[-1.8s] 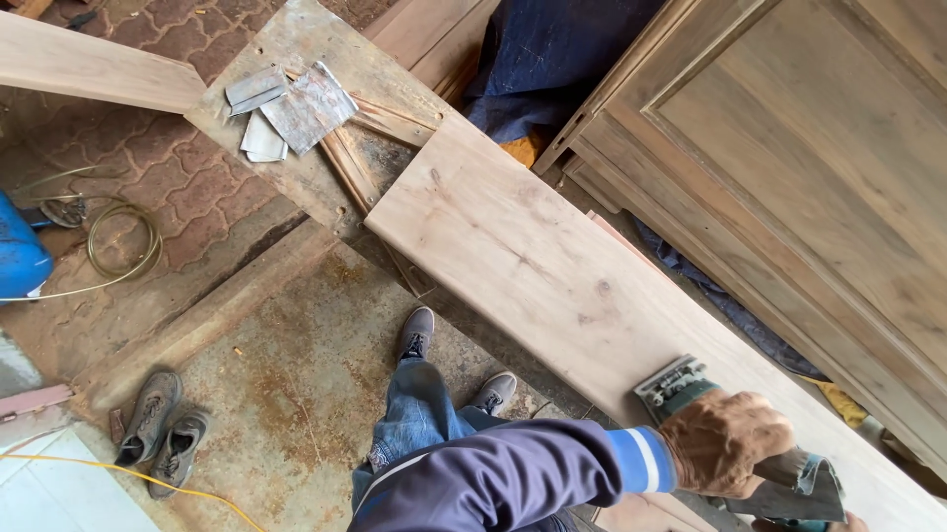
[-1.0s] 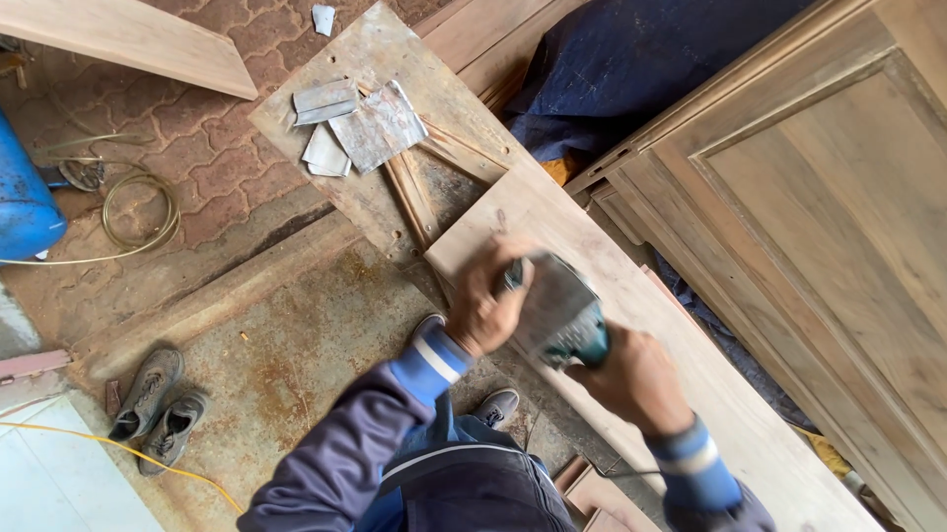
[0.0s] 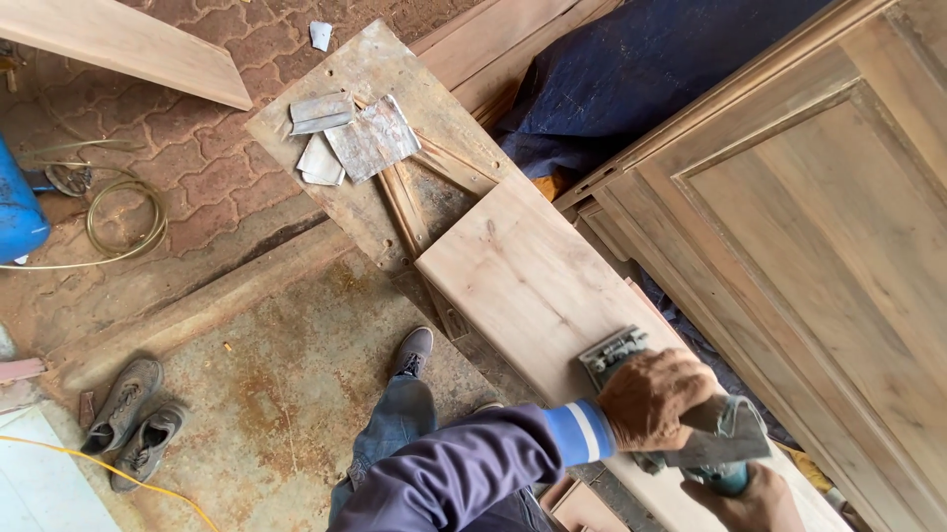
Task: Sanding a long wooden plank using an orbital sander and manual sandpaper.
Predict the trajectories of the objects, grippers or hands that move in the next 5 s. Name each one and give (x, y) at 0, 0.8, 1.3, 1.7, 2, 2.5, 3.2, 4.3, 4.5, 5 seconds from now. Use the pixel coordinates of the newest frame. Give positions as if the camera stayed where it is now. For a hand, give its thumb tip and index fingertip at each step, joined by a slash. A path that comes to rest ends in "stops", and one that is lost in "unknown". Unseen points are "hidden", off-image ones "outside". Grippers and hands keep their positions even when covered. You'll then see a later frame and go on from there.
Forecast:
teal orbital sander: (673, 421) (577, 213) (683, 358) (597, 246) (555, 189) (636, 339) outside (532, 258) (513, 222) (548, 263)
worn gray folded sandpaper: (725, 434) (594, 162) (743, 355) (632, 214) (573, 137) (676, 308) outside (566, 207) (546, 160) (595, 207)
left hand: (697, 409)/(711, 385) (575, 136)/(567, 124) (712, 329)/(717, 309) (606, 201)/(611, 170) (552, 106)/(547, 97) (664, 277)/(659, 270) outside (547, 186)/(535, 171) (522, 140)/(513, 119) (568, 177)/(563, 173)
right hand: (683, 483)/(699, 468) (589, 260)/(602, 250) (703, 422)/(718, 407) (614, 302)/(635, 294) (568, 238)/(582, 226) (655, 380)/(665, 372) outside (550, 293)/(562, 281) (534, 255)/(552, 249) (571, 296)/(581, 281)

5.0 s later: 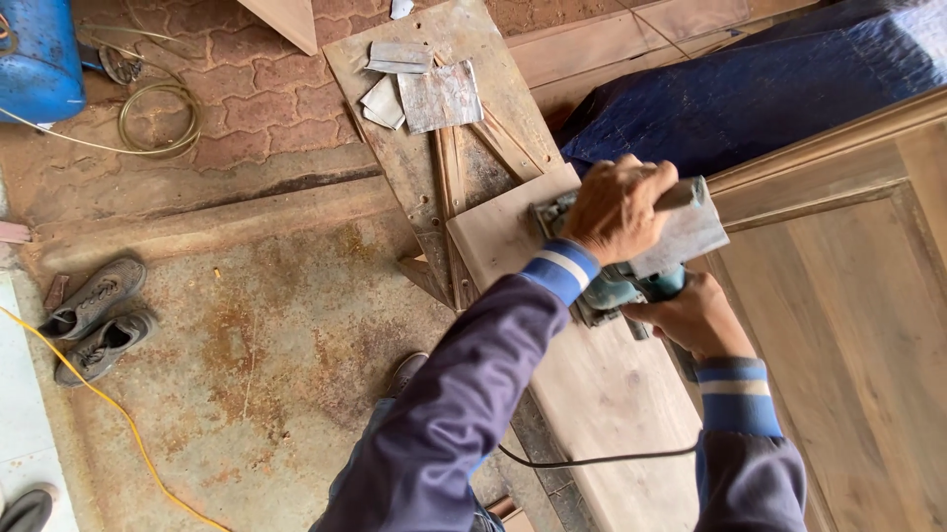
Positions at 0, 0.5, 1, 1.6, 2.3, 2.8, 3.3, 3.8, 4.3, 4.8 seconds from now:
teal orbital sander: (614, 273) (663, 381) (609, 226) (636, 318) (646, 454) (571, 298) (561, 303) (570, 302) (590, 219) (532, 275)
worn gray folded sandpaper: (682, 229) (743, 374) (672, 178) (709, 287) (725, 483) (620, 255) (602, 254) (616, 258) (650, 167) (567, 241)
left hand: (663, 194)/(660, 188) (718, 344)/(726, 326) (664, 145)/(657, 140) (691, 253)/(692, 244) (695, 450)/(702, 440) (602, 228)/(599, 219) (595, 218)/(584, 215) (605, 223)/(595, 218) (628, 144)/(631, 125) (549, 204)/(546, 196)
right hand: (626, 312)/(637, 301) (668, 429)/(682, 425) (615, 263)/(627, 259) (644, 361)/(654, 344) (649, 512)/(664, 495) (575, 335)/(588, 324) (561, 338)/(580, 328) (571, 336)/(593, 334) (597, 258)/(612, 254) (533, 312)/(551, 298)

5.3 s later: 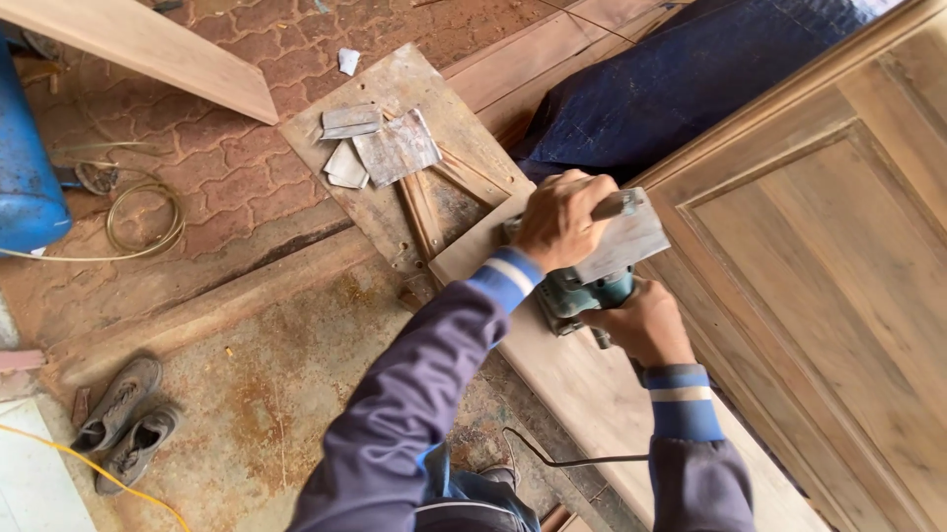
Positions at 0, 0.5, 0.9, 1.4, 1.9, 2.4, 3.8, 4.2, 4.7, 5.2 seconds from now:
teal orbital sander: (577, 284) (665, 370) (607, 309) (603, 328) outside outside outside outside outside (775, 497)
worn gray folded sandpaper: (623, 236) (739, 361) (657, 294) (615, 314) outside outside outside outside outside (830, 487)
left hand: (607, 207)/(605, 200) (720, 332)/(723, 315) (656, 276)/(640, 261) (611, 276)/(610, 275) outside outside outside outside outside (802, 450)/(813, 443)
right hand: (585, 317)/(599, 307) (669, 419)/(688, 419) (602, 355)/(615, 336) (612, 383)/(622, 366) outside outside outside outside outside outside/(796, 515)

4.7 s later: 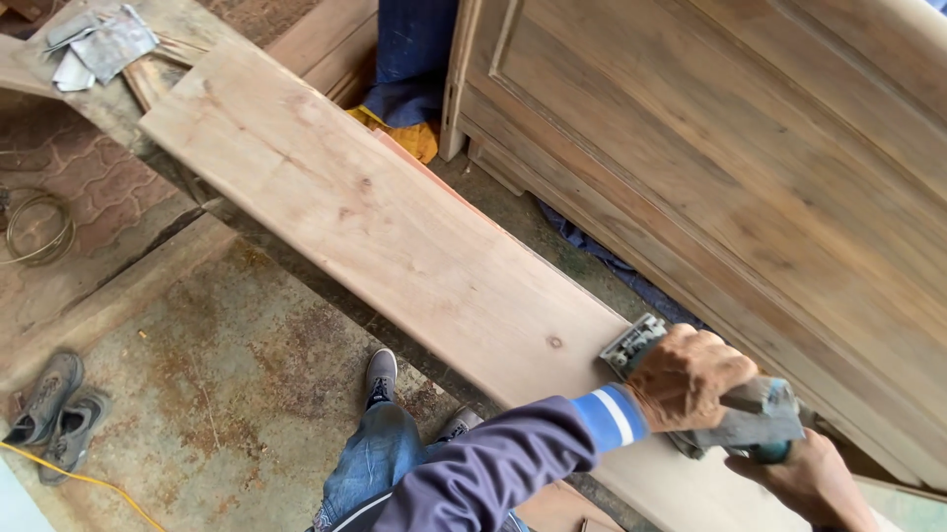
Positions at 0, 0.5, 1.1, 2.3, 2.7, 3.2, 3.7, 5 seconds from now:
teal orbital sander: (695, 402) (420, 227) (278, 145) (264, 211) (290, 253) (434, 344) (173, 261) (291, 178)
worn gray folded sandpaper: (755, 415) (484, 207) (361, 125) (362, 196) (381, 229) (319, 218) (260, 207) (372, 127)
left hand: (741, 390)/(737, 378) (462, 186)/(455, 171) (344, 105)/(329, 90) (339, 183)/(324, 163) (363, 217)/(347, 202) (534, 348)/(520, 335) (245, 201)/(231, 185) (358, 112)/(345, 101)
right hand: (728, 462)/(749, 447) (497, 287)/(518, 267) (391, 219)/(411, 194) (384, 279)/(403, 251) (415, 311)/(434, 280) (476, 333)/(491, 300) (328, 288)/(350, 265) (398, 234)/(422, 223)

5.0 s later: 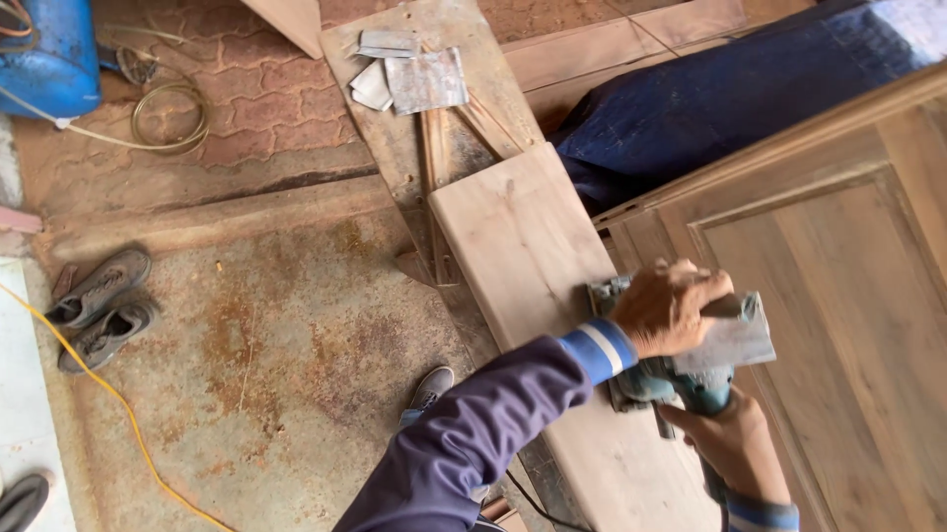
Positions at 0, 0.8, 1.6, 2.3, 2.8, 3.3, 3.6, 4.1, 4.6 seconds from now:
teal orbital sander: (666, 362) outside outside outside outside outside stops
worn gray folded sandpaper: (729, 334) (618, 450) (602, 481) outside outside outside outside outside outside
left hand: (715, 306)/(714, 295) (626, 431)/(611, 417) (611, 467)/(602, 446) (650, 527)/(636, 512) outside outside outside (675, 522)/outside outside
right hand: (663, 410)/(684, 408) outside outside outside outside outside outside outside outside

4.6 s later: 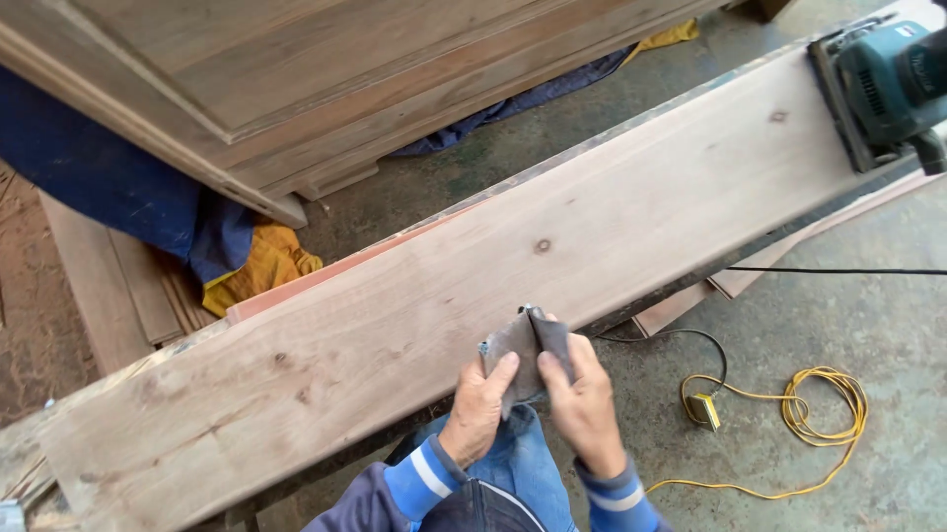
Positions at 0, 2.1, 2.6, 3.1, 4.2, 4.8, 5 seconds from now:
worn gray folded sandpaper: (511, 358) hidden (408, 328) (407, 324) (420, 314) (426, 308) (428, 306)
small gray sandpaper piece: (552, 346) (747, 161) (739, 120) (724, 114) (556, 260) (684, 169) (669, 179)
right hand: (554, 358)/(561, 327) (697, 189)/(700, 165) (685, 155)/(691, 123) (685, 144)/(694, 112) (571, 267)/(552, 233) (663, 190)/(657, 169) (644, 208)/(647, 176)

